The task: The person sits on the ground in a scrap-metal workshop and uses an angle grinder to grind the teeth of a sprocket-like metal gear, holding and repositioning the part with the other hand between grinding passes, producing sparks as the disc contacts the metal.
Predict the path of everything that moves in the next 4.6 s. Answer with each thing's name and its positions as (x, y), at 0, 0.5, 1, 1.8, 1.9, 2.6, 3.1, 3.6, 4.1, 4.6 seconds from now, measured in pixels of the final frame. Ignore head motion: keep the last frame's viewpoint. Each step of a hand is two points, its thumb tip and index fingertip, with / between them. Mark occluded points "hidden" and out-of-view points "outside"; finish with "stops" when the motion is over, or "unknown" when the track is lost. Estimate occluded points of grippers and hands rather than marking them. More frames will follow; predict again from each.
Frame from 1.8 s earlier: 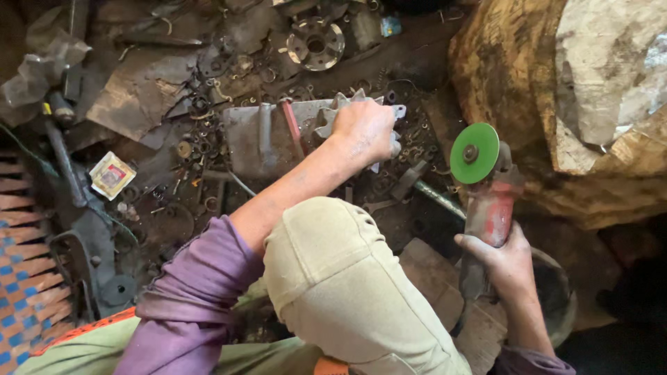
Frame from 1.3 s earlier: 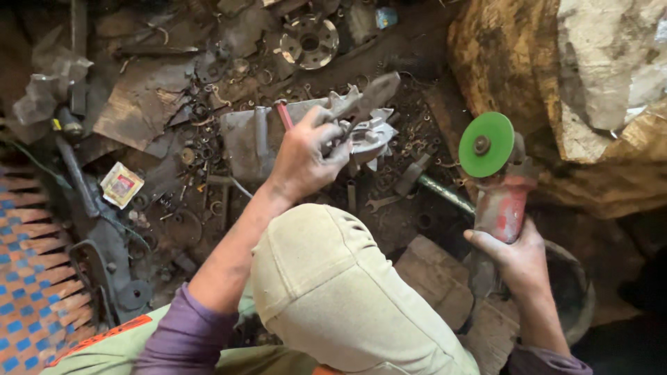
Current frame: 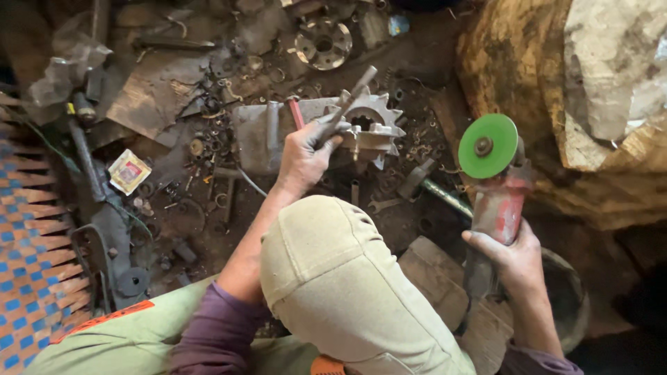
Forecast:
red angle grinder with green disc: (500, 202) (490, 203) (485, 202) (478, 195) (480, 195) (468, 196) (447, 186) (429, 184) stops
metal pliers: (348, 102) (294, 99) (244, 115) (297, 130) (300, 128) (295, 144) (304, 149) stops
left hand: (338, 141)/(342, 124) (298, 137)/(300, 122) (261, 159)/(266, 146) (264, 146)/(277, 132) (266, 143)/(277, 130) (268, 150)/(271, 134) (280, 155)/(275, 149) (280, 158)/(275, 155) stops
right hand: (470, 234)/(490, 218) (461, 236)/(483, 219) (457, 238)/(476, 218) (453, 231)/(472, 215) (455, 232)/(474, 216) (438, 239)/(463, 216) (423, 237)/(462, 204) (406, 233)/(443, 203) stops

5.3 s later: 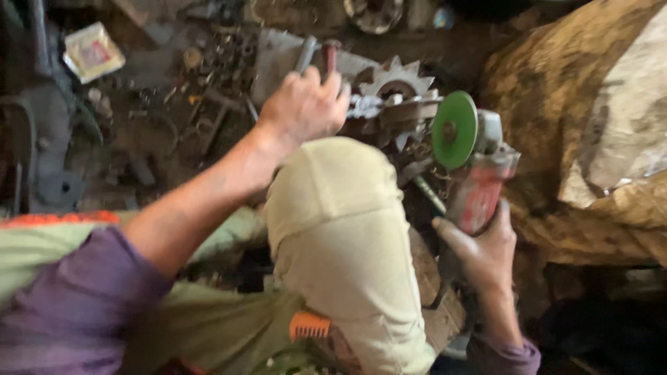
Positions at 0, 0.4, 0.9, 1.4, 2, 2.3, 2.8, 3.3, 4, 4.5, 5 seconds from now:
red angle grinder with green disc: (482, 183) (485, 201) (484, 176) (475, 164) (475, 165) (473, 166) (473, 167) (467, 166) stops
metal pliers: (359, 105) (363, 102) (367, 87) (364, 88) (363, 91) (361, 91) stops
toothed metal sprocket with hub: (406, 115) (411, 109) (413, 99) (406, 97) (405, 99) (404, 99) stops
right hand: (439, 221)/(478, 201) (445, 230)/(475, 214) (441, 209)/(480, 189) (432, 201)/(477, 179) (432, 203)/(473, 184) (431, 204)/(475, 183) (432, 207)/(475, 185) (428, 205)/(471, 185) stops

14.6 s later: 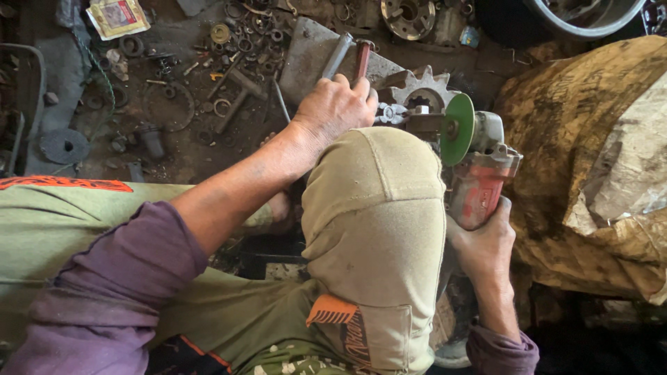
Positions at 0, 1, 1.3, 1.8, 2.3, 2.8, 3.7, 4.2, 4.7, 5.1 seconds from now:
red angle grinder with green disc: (484, 175) (571, 172) (538, 214) (481, 234) (483, 237) (480, 241) (486, 241) (485, 239) (484, 238) (481, 236)
metal pliers: (386, 114) (385, 114) (384, 119) (363, 126) (376, 85) (458, 93) (429, 100) (377, 134) (430, 99) (464, 106)
toothed metal sprocket with hub: (424, 124) (434, 121) (430, 126) (430, 134) (430, 134) (430, 134) (445, 120) (428, 132) (471, 133) (471, 133)
left hand: (360, 107)/(356, 100) (360, 111)/(354, 104) (356, 120)/(357, 101) (334, 146)/(328, 135) (370, 130)/(382, 118) (407, 106)/(404, 94) (387, 111)/(385, 105) (356, 141)/(360, 130) (383, 108)/(394, 86) (431, 114)/(427, 100)
right hand: (441, 212)/(484, 199) (501, 209)/(562, 190) (482, 243)/(522, 233) (447, 256)/(474, 252) (454, 257)/(476, 258) (451, 261)/(474, 260) (457, 264)/(478, 263) (456, 261)/(479, 259) stops

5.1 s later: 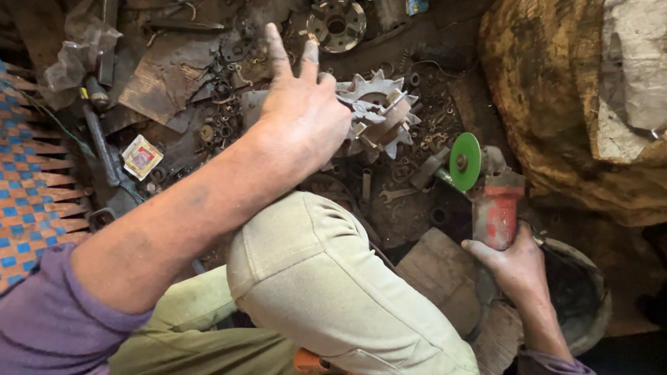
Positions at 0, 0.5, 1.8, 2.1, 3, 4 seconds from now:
red angle grinder with green disc: (496, 203) (497, 202) (499, 202) (496, 190) (471, 165) (466, 165)
metal pliers: (356, 109) (351, 116) (330, 134) (325, 140) stops
toothed metal sprocket with hub: (387, 124) (386, 127) (383, 129) (380, 133) (378, 134) (375, 136)
left hand: (324, 135)/(322, 122) (308, 131)/(301, 128) (297, 150)/(293, 149) (290, 144)/(302, 119) (301, 149)/(305, 130) (300, 152)/(303, 131)
right hand: (469, 244)/(503, 229) (469, 244)/(505, 226) (470, 247)/(508, 224) (468, 240)/(508, 206) (450, 219)/(485, 182) (445, 218)/(481, 180)

